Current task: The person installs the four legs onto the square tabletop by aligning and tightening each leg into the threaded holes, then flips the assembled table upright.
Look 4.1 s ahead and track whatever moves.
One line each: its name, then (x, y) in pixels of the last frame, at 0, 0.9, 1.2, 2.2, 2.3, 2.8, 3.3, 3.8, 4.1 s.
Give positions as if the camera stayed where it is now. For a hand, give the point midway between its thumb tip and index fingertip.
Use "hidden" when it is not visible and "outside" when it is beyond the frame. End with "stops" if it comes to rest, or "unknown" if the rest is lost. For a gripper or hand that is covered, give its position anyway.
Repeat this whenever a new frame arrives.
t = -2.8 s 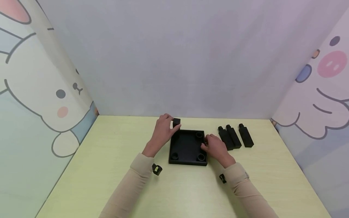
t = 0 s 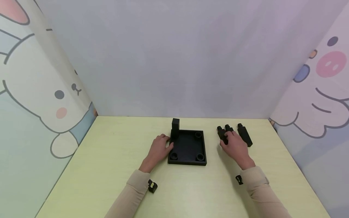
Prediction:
black table leg: (223, 136) (224, 137) (224, 135) (218, 125) (217, 124) (210, 122) (204, 125) (201, 127) (201, 128)
right hand: (225, 140) (230, 146) (230, 141) (222, 125) (220, 124) (213, 121) (207, 121) (203, 124) (202, 125)

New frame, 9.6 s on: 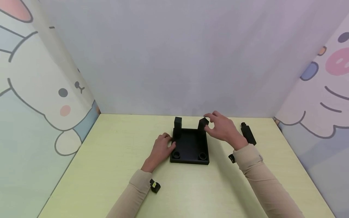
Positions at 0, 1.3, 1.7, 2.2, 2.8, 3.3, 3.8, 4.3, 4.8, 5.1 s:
black table leg: (238, 134) (238, 134) (238, 134) (238, 134) (236, 135) (237, 136) (237, 135) (234, 132) (232, 131) (227, 129)
right hand: (206, 122) (208, 126) (221, 130) (232, 134) (241, 138) (242, 145) (243, 141) (239, 135) (234, 131) (229, 131)

